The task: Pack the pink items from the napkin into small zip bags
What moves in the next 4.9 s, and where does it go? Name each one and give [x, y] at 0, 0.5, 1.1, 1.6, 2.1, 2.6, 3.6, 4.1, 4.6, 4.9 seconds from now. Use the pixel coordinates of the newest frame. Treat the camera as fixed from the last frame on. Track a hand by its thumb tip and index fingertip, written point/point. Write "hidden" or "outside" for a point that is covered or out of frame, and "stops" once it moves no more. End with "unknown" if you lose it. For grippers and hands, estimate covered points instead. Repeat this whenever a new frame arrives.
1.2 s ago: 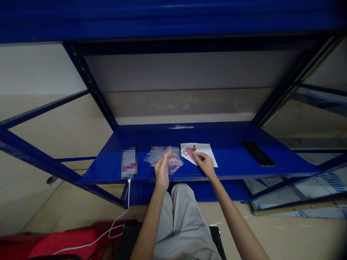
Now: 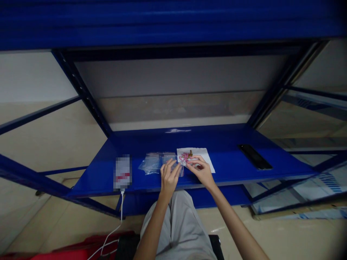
small clear zip bag: [179, 169] [178, 169] [174, 167] [174, 168] [174, 167] [174, 166] [173, 177] [172, 176] [173, 179] [173, 179]
left hand: [179, 169]/[181, 164] [175, 168]/[180, 163] [175, 167]/[177, 163] [177, 168]/[178, 165] [176, 167]/[176, 162] [174, 167]/[175, 161] [169, 167]/[171, 165] [169, 167]/[169, 164] [168, 170]/[169, 169] [169, 171]/[170, 171]
right hand: [188, 164]/[187, 163] [182, 168]/[181, 167] [195, 155]/[193, 154] [193, 156]/[193, 155] [190, 154]/[190, 153] [177, 163]/[178, 165] [176, 170]/[176, 166] [176, 167]/[175, 167] [176, 169]/[175, 169] [175, 169]/[175, 169]

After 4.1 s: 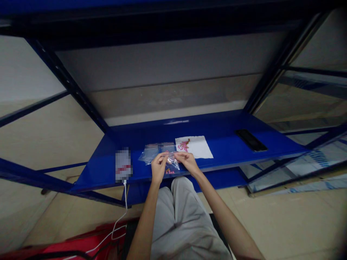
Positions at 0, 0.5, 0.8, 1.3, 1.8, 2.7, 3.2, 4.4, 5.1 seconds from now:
small clear zip bag: [172, 164] [173, 166] [174, 167] [174, 167] [172, 169] [175, 166] [174, 167] [172, 169] [172, 152]
left hand: [168, 156]/[168, 153] [168, 159]/[169, 158] [168, 159]/[169, 160] [169, 159]/[170, 158] [170, 160]/[170, 161] [168, 157]/[170, 158] [167, 157]/[168, 160] [166, 163]/[167, 163] [155, 156]/[151, 148]
right hand: [175, 155]/[174, 155] [175, 157]/[174, 157] [174, 157]/[174, 158] [174, 157]/[174, 157] [173, 159]/[173, 160] [176, 155]/[175, 158] [172, 157]/[173, 158] [170, 161]/[169, 160] [177, 153]/[179, 146]

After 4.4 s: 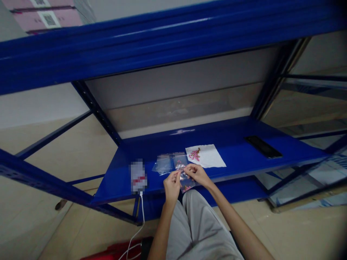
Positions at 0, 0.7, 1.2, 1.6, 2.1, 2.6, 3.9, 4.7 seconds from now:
small clear zip bag: [186, 180] [183, 162] stops
small clear zip bag: hidden [164, 162] [164, 162] [163, 164] [185, 170] [185, 180] [201, 250] [199, 210]
left hand: [181, 173]/[181, 173] [169, 166]/[164, 158] [165, 166]/[164, 161] [163, 167]/[164, 160] [176, 166]/[185, 173] [178, 177]/[174, 174] [199, 247]/[202, 247] [209, 222]/[204, 205]
right hand: [184, 171]/[183, 170] [190, 163]/[191, 155] [184, 160]/[185, 155] [186, 164]/[186, 163] [192, 166]/[189, 166] [194, 178]/[191, 175] [217, 253]/[211, 253] [205, 215]/[193, 205]

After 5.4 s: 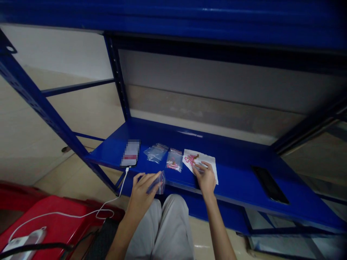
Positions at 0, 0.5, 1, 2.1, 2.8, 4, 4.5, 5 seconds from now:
small clear zip bag: [158, 183] [158, 183] [167, 187] [168, 182] [169, 183] [150, 194] [160, 201] [164, 195]
left hand: [159, 183]/[161, 173] [161, 182]/[163, 174] [169, 185]/[174, 177] [172, 183]/[175, 176] [169, 182]/[172, 176] [146, 185]/[152, 182] [162, 197]/[166, 196] [168, 198]/[169, 197]
right hand: [195, 166]/[196, 165] [195, 166]/[195, 167] [174, 184]/[170, 184] [196, 164]/[196, 163] [177, 182]/[175, 181] [191, 165]/[192, 165] [194, 165]/[194, 164] [196, 165]/[197, 163]

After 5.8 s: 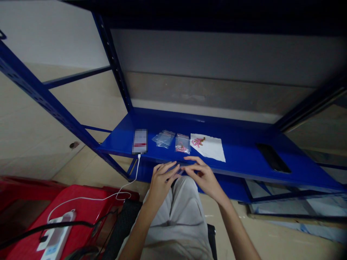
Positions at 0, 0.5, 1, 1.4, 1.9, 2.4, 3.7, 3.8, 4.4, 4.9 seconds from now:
small clear zip bag: [177, 172] [164, 169] [164, 162] [170, 164] [176, 165] [168, 167] [169, 176] [166, 180] [177, 182] [183, 177]
left hand: [178, 175]/[181, 167] [161, 162]/[165, 162] [158, 158]/[164, 156] [173, 165]/[174, 160] [174, 167]/[178, 159] [166, 158]/[169, 154] [165, 169]/[170, 164] [167, 174]/[169, 168] [180, 183]/[181, 178] [181, 179]/[186, 172]
right hand: [187, 169]/[181, 169] [201, 149]/[200, 148] [200, 147]/[201, 147] [195, 149]/[194, 149] [179, 167]/[174, 166] [200, 147]/[199, 145] [199, 146]/[200, 146] [199, 146]/[200, 147] [194, 171]/[191, 169] [197, 164]/[192, 165]

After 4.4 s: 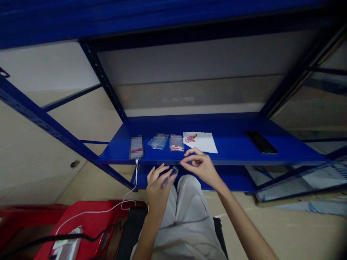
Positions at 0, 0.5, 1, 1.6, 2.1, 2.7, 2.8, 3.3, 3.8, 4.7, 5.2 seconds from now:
small clear zip bag: [171, 176] [177, 172] [172, 176] [170, 179] [176, 189] [177, 195] [178, 197] [180, 180] [177, 172] [179, 183] [186, 187]
left hand: [174, 177]/[174, 172] [176, 174]/[179, 167] [175, 170]/[173, 174] [174, 175]/[176, 170] [173, 177]/[179, 183] [167, 188]/[171, 189] [168, 189]/[172, 189] [174, 177]/[178, 175] [174, 168]/[178, 168] [172, 180]/[174, 187] [176, 180]/[179, 179]
right hand: [183, 163]/[182, 162] [188, 158]/[184, 159] [194, 141]/[194, 142] [176, 175]/[175, 174] [179, 178]/[176, 172] [181, 187]/[178, 185] [182, 187]/[179, 185] [183, 173]/[181, 173] [182, 167]/[181, 169] [182, 176]/[180, 180] [188, 174]/[187, 178]

